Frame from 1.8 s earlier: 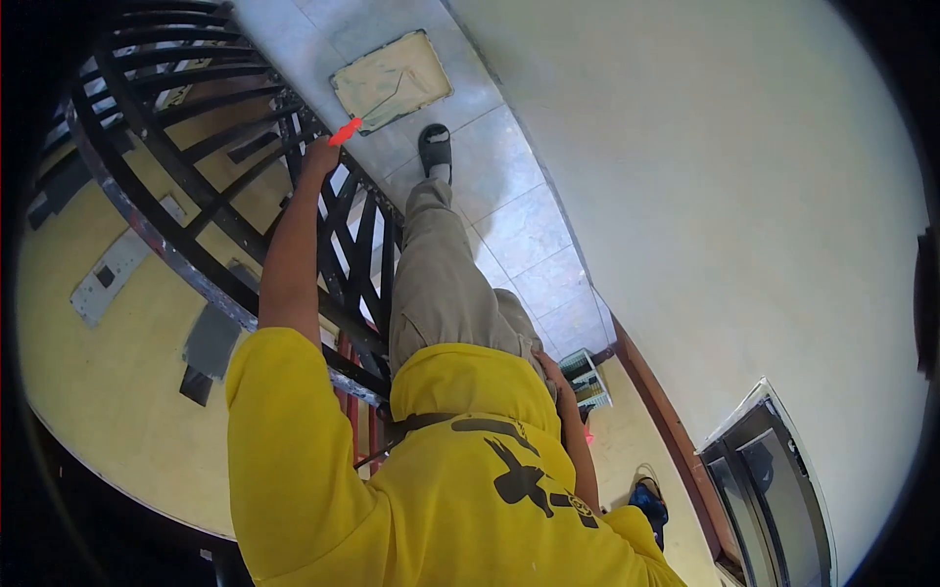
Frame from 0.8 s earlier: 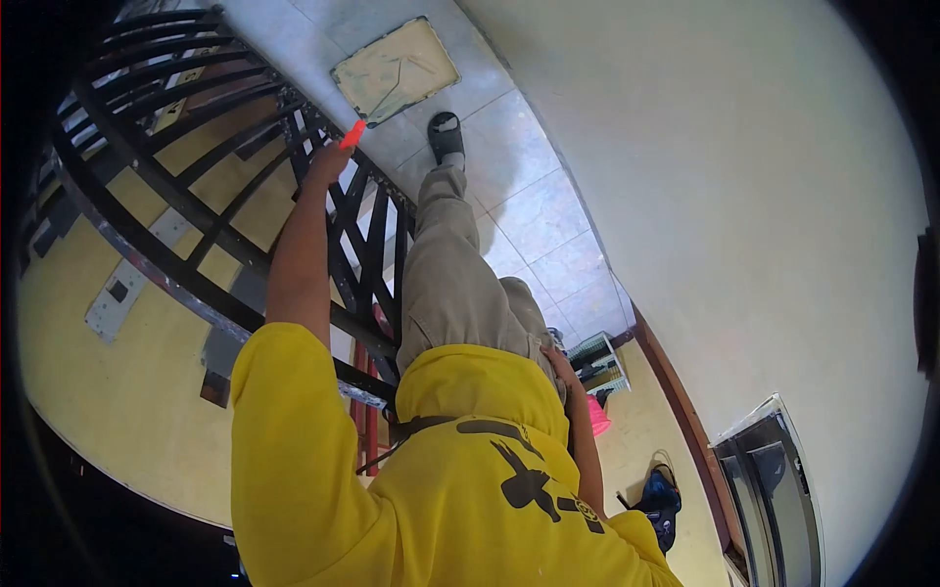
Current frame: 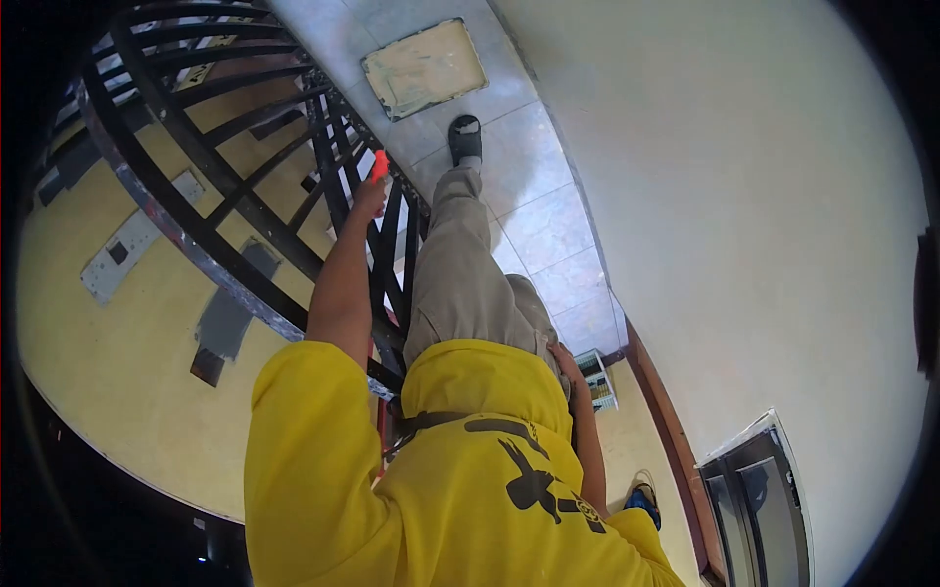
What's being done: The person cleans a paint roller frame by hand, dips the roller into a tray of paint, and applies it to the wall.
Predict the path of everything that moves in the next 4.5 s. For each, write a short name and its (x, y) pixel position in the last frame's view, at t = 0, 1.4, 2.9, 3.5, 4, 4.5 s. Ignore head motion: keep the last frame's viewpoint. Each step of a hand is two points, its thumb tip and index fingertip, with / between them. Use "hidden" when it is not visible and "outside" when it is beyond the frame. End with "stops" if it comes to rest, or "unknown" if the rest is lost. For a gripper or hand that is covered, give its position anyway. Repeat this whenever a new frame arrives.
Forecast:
paint roller with orange handle: (382, 138) (397, 143) (404, 162) (406, 162) (405, 169) (416, 155)
left hand: (383, 175)/(385, 186) (405, 182)/(398, 190) (415, 207)/(403, 206) (420, 204)/(404, 204) (418, 214)/(402, 215) (423, 197)/(419, 204)
right hand: (549, 342)/(544, 343) (549, 330)/(546, 332) (550, 332)/(547, 332) (550, 329)/(547, 329) (549, 326)/(550, 326) (548, 325)/(558, 320)

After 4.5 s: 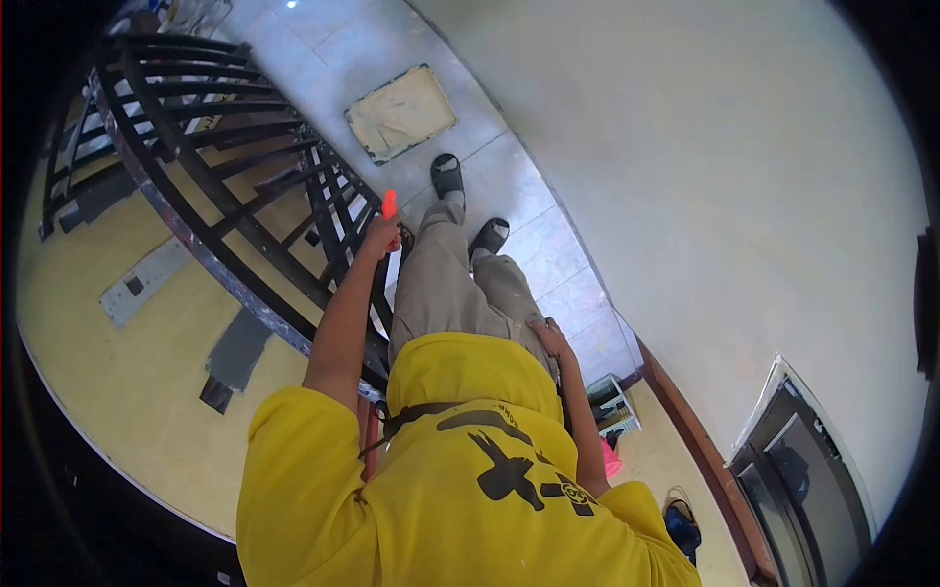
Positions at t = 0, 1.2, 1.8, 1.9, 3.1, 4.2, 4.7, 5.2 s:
paint roller with orange handle: (389, 182) (488, 135) (505, 131) (507, 148) (499, 118) (464, 93) (475, 120) (459, 126)
left hand: (399, 218)/(397, 226) (440, 170)/(428, 190) (464, 161)/(449, 184) (440, 194)/(420, 227) (493, 136)/(489, 140) (462, 120)/(462, 121) (468, 153)/(467, 161) (454, 156)/(451, 167)
right hand: (528, 323)/(542, 322) (538, 324)/(529, 321) (547, 327)/(540, 323) (545, 338)/(539, 333) (521, 340)/(515, 336) (552, 369)/(551, 361) (558, 350)/(555, 347) (550, 350)/(548, 348)

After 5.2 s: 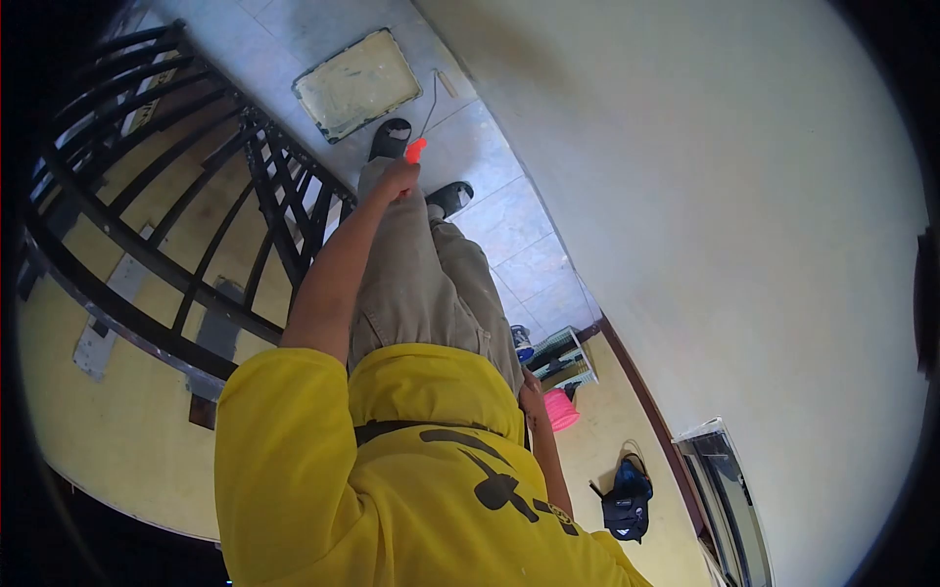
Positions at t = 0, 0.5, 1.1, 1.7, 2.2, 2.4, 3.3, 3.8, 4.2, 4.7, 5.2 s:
paint roller with orange handle: (425, 129) (431, 118) (442, 108) (482, 248) (490, 238) (472, 201) (474, 225) (450, 197) (433, 205) (431, 110) (415, 91)
left hand: (419, 165)/(415, 179) (425, 150)/(421, 162) (444, 146)/(440, 163) (452, 349)/(441, 324) (473, 355)/(457, 328) (462, 276)/(453, 264) (446, 351)/(434, 324) (416, 309)/(406, 283) (389, 338)/(383, 308) (426, 150)/(418, 143) (399, 120)/(395, 131)
right hand: (516, 372)/(514, 365) (511, 373)/(508, 365) (514, 372)/(514, 358) (503, 190)/(474, 194) (512, 149)/(507, 152) (491, 128)/(489, 132) (496, 132)/(489, 134) (479, 116)/(469, 115) (472, 116)/(463, 115) (436, 80)/(432, 78) (427, 72)/(425, 74)

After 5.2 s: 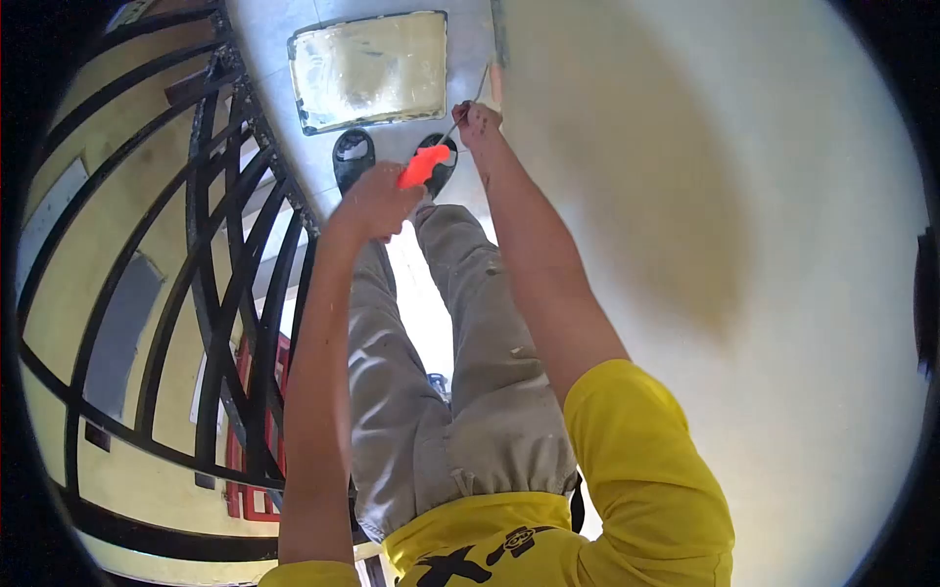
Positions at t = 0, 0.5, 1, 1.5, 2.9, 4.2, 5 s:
paint roller with orange handle: (451, 131) (452, 221) (468, 244) (467, 216) (457, 173) (427, 78) (401, 1)
left hand: (418, 192)/(402, 200) (404, 317)/(394, 305) (440, 328)/(423, 323) (448, 283)/(435, 284) (438, 230)/(426, 226) (387, 149)/(375, 150) (318, 51)/(308, 63)
right hand: (471, 100)/(467, 102) (483, 168)/(477, 170) (495, 187)/(490, 186) (480, 173)/(478, 171) (472, 135)/(470, 135) (455, 49)/(453, 48) (450, 272)/(475, 254)

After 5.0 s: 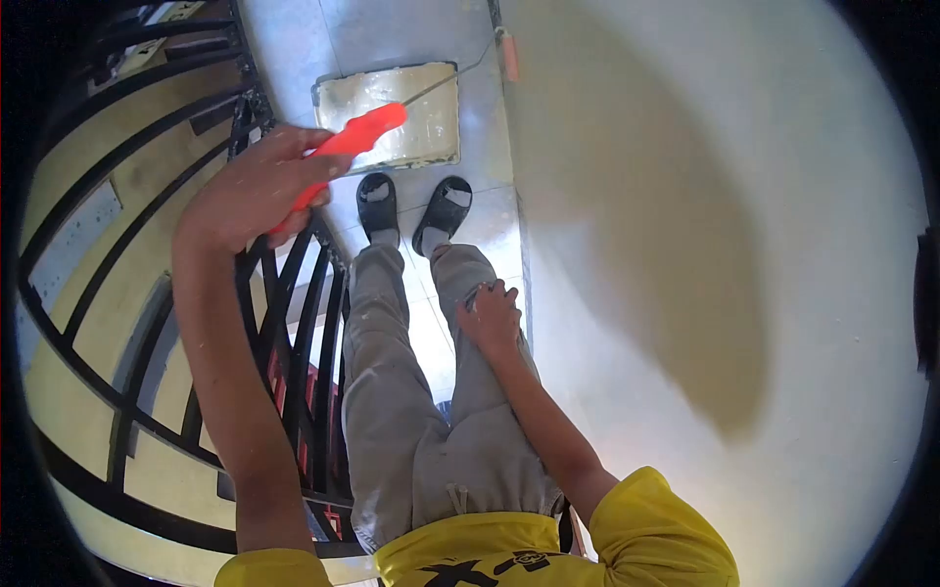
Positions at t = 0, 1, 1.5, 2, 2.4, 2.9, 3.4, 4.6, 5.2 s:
paint roller with orange handle: (410, 101) (431, 75) (433, 47) (463, 20) (466, 10) (377, 23) (381, 28) (182, 391) hidden
left hand: (351, 152)/(341, 150) (390, 119)/(376, 131) (385, 76)/(378, 81) (435, 35)/(416, 57) (438, 19)/(428, 24) (379, 12)/(363, 38) (328, 50)/(328, 55) (247, 470)/(261, 453) unknown
right hand: (465, 309)/(486, 293) (463, 298)/(485, 285) (461, 302)/(484, 286) (463, 301)/(485, 285) (464, 301)/(486, 285) (464, 302)/(485, 286) (458, 304)/(480, 289) (443, 315)/(454, 302) unknown

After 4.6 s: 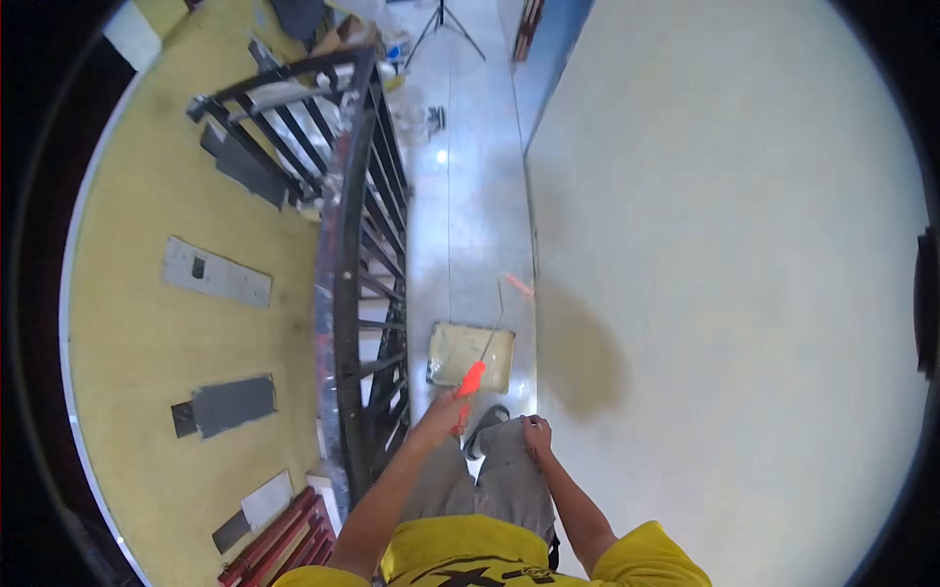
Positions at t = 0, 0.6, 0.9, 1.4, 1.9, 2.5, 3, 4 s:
paint roller with orange handle: (486, 349) (525, 303) (536, 248) (548, 269) (527, 269) (464, 207) (474, 214) (526, 257)
left hand: (471, 396)/(472, 399) (489, 385)/(501, 380) (440, 276)/(463, 288) (458, 113)/(469, 124) (524, 92)/(517, 99) (522, 105)/(517, 106) (545, 128)/(538, 127) (481, 173)/(509, 183)
right hand: (522, 416)/(524, 420) (528, 339)/(523, 337) (538, 284)/(537, 288) (539, 257)/(536, 264) (516, 263)/(514, 265) (456, 187)/(444, 194) (466, 195)/(462, 196) (522, 242)/(516, 242)

